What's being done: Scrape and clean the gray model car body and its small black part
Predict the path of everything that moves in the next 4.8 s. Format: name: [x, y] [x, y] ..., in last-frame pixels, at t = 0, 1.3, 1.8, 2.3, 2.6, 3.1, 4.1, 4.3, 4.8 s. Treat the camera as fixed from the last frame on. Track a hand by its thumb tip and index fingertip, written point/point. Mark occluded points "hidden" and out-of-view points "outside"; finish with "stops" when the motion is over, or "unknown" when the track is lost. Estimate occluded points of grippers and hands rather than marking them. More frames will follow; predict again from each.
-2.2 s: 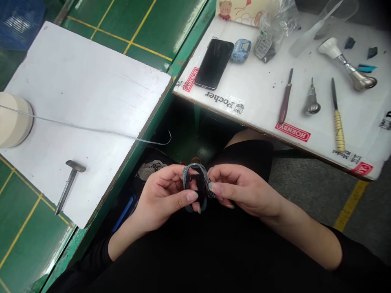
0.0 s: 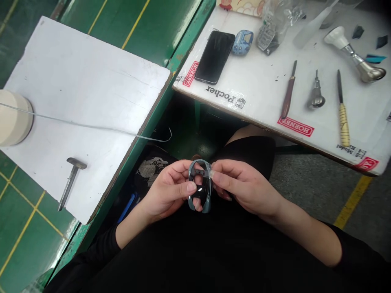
gray model car body: [200, 186] [208, 212] [199, 187] [198, 185] [199, 186] [200, 185] [197, 180] stops
left hand: [197, 184]/[202, 171] [207, 227]/[203, 234] [199, 207]/[199, 186] [194, 185]/[199, 169] [194, 181]/[198, 171] [197, 180]/[202, 169] [194, 178]/[197, 166] stops
right hand: [208, 176]/[213, 187] [217, 225]/[217, 207] [222, 223]/[206, 172] [210, 188]/[204, 165] [210, 194]/[202, 167] [206, 187]/[201, 167] [207, 186]/[211, 182] [205, 183]/[211, 182] [208, 179]/[209, 182]

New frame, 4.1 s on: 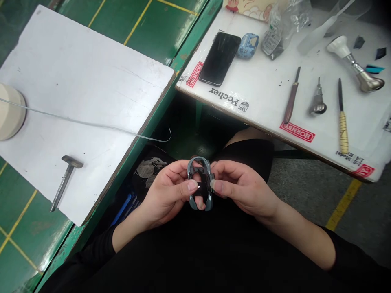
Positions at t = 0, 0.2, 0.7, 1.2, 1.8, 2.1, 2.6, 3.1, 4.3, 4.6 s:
gray model car body: [200, 184] [201, 184] [201, 184] [200, 185] [201, 179] [198, 177] [197, 174] [193, 181] [204, 182] [203, 183]
left hand: [198, 182]/[201, 169] [198, 181]/[202, 169] [199, 181]/[202, 171] [198, 180]/[204, 169] [205, 188]/[200, 175] [202, 188]/[193, 177] [190, 179]/[191, 164] [191, 176]/[192, 173] [201, 189]/[197, 179] [200, 190]/[197, 181]
right hand: [211, 190]/[214, 186] [209, 188]/[214, 186] [213, 183]/[212, 186] [205, 187]/[205, 171] [210, 183]/[208, 180] [209, 184]/[203, 183] [203, 162]/[205, 163] [197, 161]/[201, 162] [213, 185]/[212, 181] [211, 187]/[213, 183]

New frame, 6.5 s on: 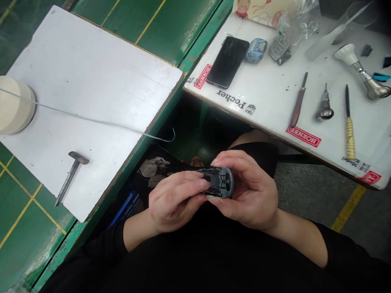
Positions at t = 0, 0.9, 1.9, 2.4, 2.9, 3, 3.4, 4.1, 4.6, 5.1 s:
gray model car body: [214, 181] [217, 176] [209, 179] [210, 179] [212, 172] [212, 171] [212, 171] [210, 176] [214, 173] [224, 209]
left hand: [209, 198]/[211, 187] [213, 198]/[209, 168] [205, 175]/[205, 169] [208, 177]/[207, 172] [210, 185]/[208, 170] [210, 183]/[208, 168] [210, 183]/[207, 168] [207, 173]/[208, 169] [205, 199]/[207, 179] [212, 227]/[232, 188]
right hand: [205, 197]/[216, 169] [223, 171]/[217, 162] [221, 174]/[219, 177] [222, 170]/[220, 172] [223, 164]/[221, 168] [222, 163]/[220, 168] [222, 163]/[220, 167] [224, 163]/[221, 168] [228, 174]/[225, 172] [239, 195]/[224, 190]

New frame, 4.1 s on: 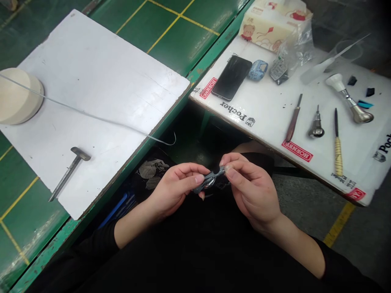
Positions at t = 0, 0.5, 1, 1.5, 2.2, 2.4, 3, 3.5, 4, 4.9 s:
gray model car body: [210, 181] [216, 178] [223, 212] [205, 177] [205, 177] [204, 177] stops
left hand: [208, 177]/[209, 174] [205, 202]/[208, 183] [211, 229]/[231, 193] [215, 195]/[210, 171] [218, 201]/[210, 173] [216, 196]/[208, 173] [216, 202]/[208, 174] [216, 202]/[207, 174] [216, 201]/[207, 173] [214, 199]/[206, 172]
right hand: [224, 169]/[221, 174] [229, 180]/[226, 178] [239, 199]/[225, 194] [219, 178]/[216, 169] [220, 180]/[219, 176] [220, 178]/[218, 175] [219, 180]/[217, 176] [218, 181]/[217, 177] [218, 180]/[216, 176] [217, 180]/[215, 173]

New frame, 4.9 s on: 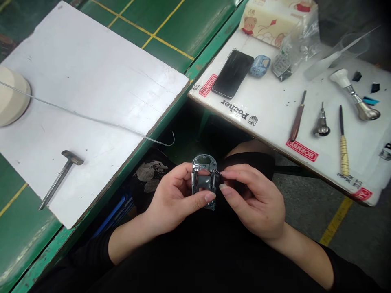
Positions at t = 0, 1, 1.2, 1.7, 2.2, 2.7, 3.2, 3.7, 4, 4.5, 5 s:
gray model car body: [204, 181] [216, 181] [217, 180] [214, 149] [245, 156] [247, 162] [251, 155] [255, 162] [255, 164] [247, 171] [235, 154]
left hand: [219, 205]/[209, 176] [222, 190]/[219, 175] [219, 185]/[220, 173] [223, 147]/[209, 141] [256, 155]/[240, 151] [251, 152]/[245, 158] [249, 156]/[239, 139] [265, 170]/[252, 143] [271, 173]/[258, 148] [264, 189]/[251, 152] [235, 149]/[236, 138]
right hand: [221, 185]/[219, 177] [231, 177]/[227, 172] [232, 177]/[228, 171] [370, 136]/[349, 136] [290, 156]/[280, 140] [268, 160]/[265, 159] [278, 152]/[268, 158] [277, 163]/[269, 172] [273, 170]/[270, 176] [260, 171]/[262, 177] [334, 124]/[332, 121]

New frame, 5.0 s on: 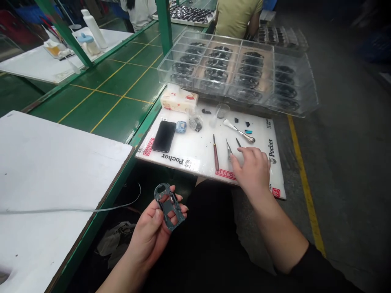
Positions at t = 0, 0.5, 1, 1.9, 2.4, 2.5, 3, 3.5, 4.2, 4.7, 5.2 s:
gray model car body: [169, 206] [158, 222] [152, 231] [152, 231] [154, 227] [154, 227] [152, 226] [154, 225] [156, 225] [160, 222] [157, 221]
short graver with round metal handle: [230, 152] [234, 151] [179, 220] [183, 222] [177, 219] [177, 215] [176, 216] [178, 213] [180, 214] [182, 213] [196, 207]
left hand: [162, 205]/[171, 189] [151, 231]/[164, 202] [152, 254]/[153, 207] [159, 250]/[151, 215] [160, 243]/[158, 218] [157, 241]/[158, 214] [155, 240]/[153, 210] [157, 237]/[154, 207] [161, 241]/[155, 207] [164, 242]/[157, 208] [158, 241]/[151, 205]
right hand: [233, 155]/[235, 151] [230, 157]/[232, 149] [192, 224]/[176, 219] [176, 225]/[171, 227] [178, 219]/[171, 222] [181, 222]/[169, 221] [180, 222]/[168, 214] [184, 218]/[176, 206] [187, 219]/[177, 209] [190, 217]/[177, 209] [202, 211]/[192, 206]

